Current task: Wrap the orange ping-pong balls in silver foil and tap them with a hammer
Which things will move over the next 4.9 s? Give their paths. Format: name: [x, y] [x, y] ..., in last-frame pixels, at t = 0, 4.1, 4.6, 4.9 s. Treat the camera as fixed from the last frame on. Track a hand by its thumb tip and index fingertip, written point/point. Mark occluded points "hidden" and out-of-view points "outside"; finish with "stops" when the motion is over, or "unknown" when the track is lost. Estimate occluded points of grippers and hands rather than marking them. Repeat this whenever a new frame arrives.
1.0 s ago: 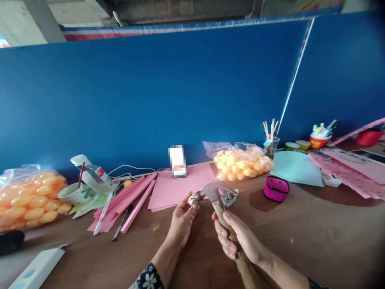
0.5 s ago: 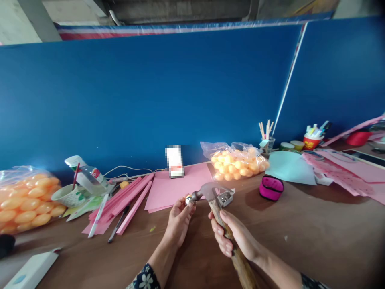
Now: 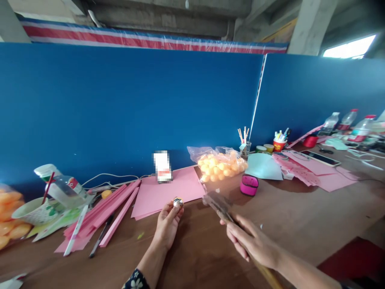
claw hammer with wooden handle: [241, 234] [275, 207] stops

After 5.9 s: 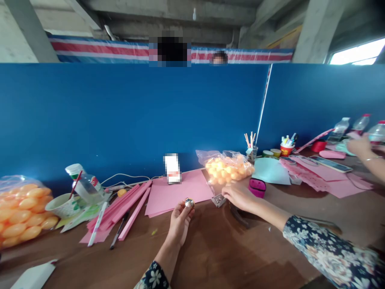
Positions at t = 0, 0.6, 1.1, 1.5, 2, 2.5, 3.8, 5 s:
right hand: [225, 193]/[226, 198] [219, 198]/[220, 200] [221, 197]/[221, 200] [220, 198]/[220, 200] [220, 197]/[219, 200] [220, 197]/[219, 199] [204, 197]/[204, 197] [200, 206]/[199, 207]

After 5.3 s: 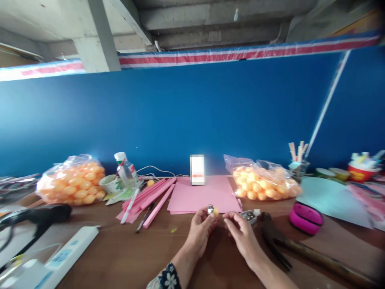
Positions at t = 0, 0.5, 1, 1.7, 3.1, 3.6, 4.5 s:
orange ping-pong ball partly covered in silver: [213, 211] [216, 212] [217, 213] [217, 213] [219, 213] [221, 214] [223, 214]
left hand: [215, 212]/[213, 207] [216, 214]/[215, 208] [218, 217]/[216, 208] [218, 216]/[217, 209] [221, 218]/[218, 208] stops
right hand: [226, 219]/[225, 218] [227, 219]/[226, 218] [227, 218]/[227, 217] [228, 217]/[228, 217] [231, 213]/[232, 214] [229, 217]/[229, 216] [230, 215]/[228, 218]

